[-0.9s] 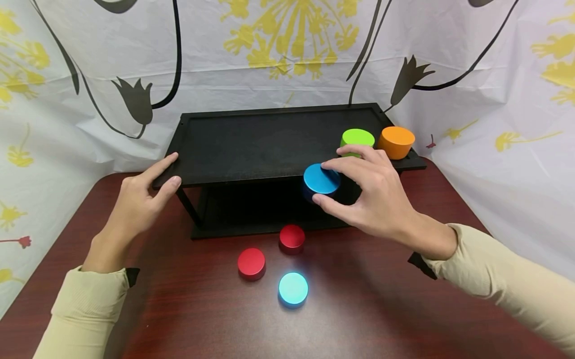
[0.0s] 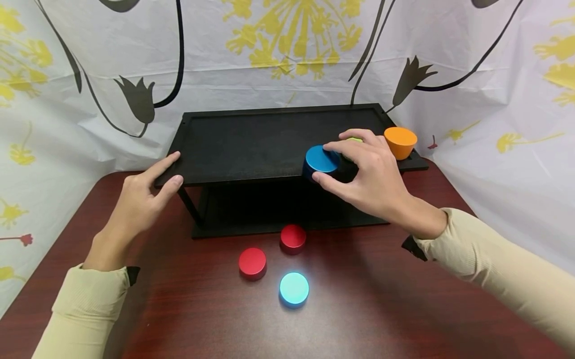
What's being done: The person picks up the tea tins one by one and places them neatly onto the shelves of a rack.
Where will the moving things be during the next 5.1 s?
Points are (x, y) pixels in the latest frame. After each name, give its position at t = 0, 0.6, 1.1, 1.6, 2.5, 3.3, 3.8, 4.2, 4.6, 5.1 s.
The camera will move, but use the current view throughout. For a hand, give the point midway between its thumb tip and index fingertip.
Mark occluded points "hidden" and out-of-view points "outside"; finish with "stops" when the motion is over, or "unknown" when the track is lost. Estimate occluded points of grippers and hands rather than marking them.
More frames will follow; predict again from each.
blue round tea tin: (322, 164) (320, 154) (320, 149) stops
right hand: (325, 163) (325, 151) (324, 146) (324, 145) (325, 146) (332, 157) (328, 190) (324, 212) (317, 231) (310, 250)

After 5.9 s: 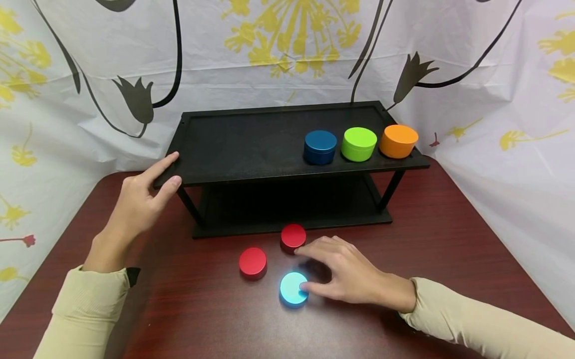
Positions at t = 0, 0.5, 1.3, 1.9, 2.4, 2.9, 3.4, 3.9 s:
blue round tea tin: (294, 289) (294, 289) (295, 290) (295, 291) (293, 288) (291, 276) (287, 257) (284, 241)
right hand: (303, 270) (299, 282) (295, 292) (295, 293) (293, 290) (290, 279) (287, 261) (284, 243)

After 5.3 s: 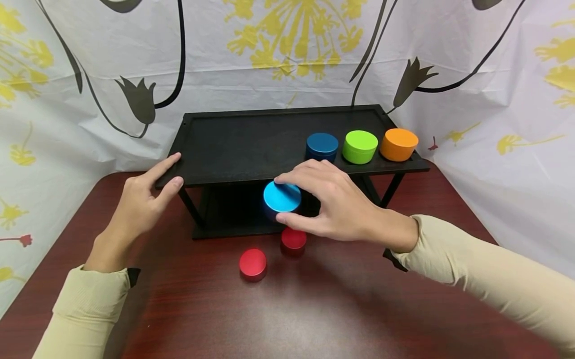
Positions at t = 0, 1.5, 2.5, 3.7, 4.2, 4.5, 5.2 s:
blue round tea tin: (282, 199) (283, 157) (280, 151) stops
right hand: (282, 201) (282, 155) (279, 147) (284, 147) (285, 152) (286, 169) (292, 206)

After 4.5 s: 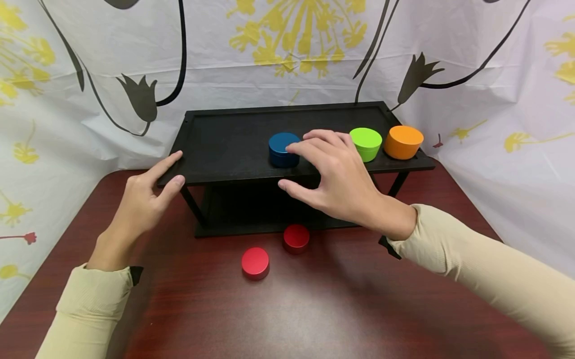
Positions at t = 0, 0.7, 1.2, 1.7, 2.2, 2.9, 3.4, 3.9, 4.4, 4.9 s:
right hand: (288, 167) (295, 205) (296, 221) (296, 231) (296, 235) (299, 236) stops

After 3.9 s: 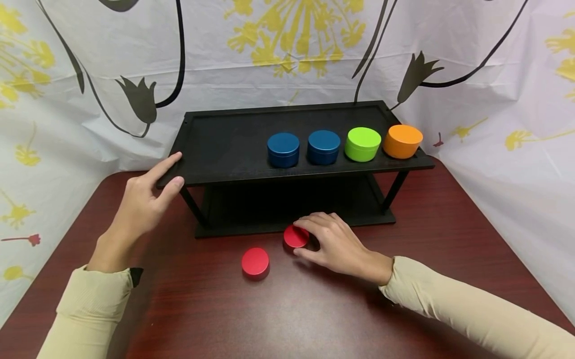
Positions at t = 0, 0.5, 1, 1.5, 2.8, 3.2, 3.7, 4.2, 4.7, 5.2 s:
red round tea tin: (296, 237) (296, 237) (296, 237) (292, 237) (279, 229) (272, 222) (266, 211) (261, 202) (256, 191) (252, 178)
right hand: (299, 239) (299, 240) (298, 241) (295, 240) (282, 234) (275, 227) (269, 215) (265, 207) (260, 196) (254, 183)

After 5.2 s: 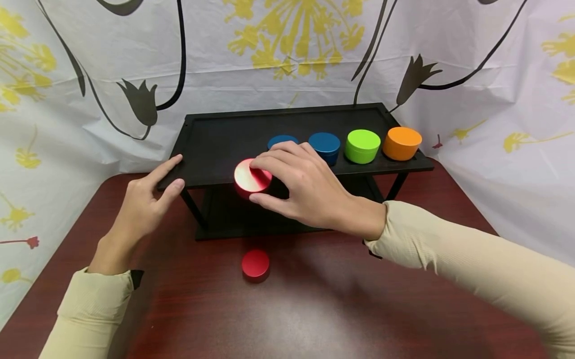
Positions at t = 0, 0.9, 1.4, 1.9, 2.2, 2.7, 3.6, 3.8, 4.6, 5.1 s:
red round tea tin: (252, 179) (244, 161) (241, 157) stops
right hand: (255, 184) (247, 165) (243, 159) (239, 157) (239, 155) (239, 155) (245, 163) (246, 167) (250, 201) (251, 219)

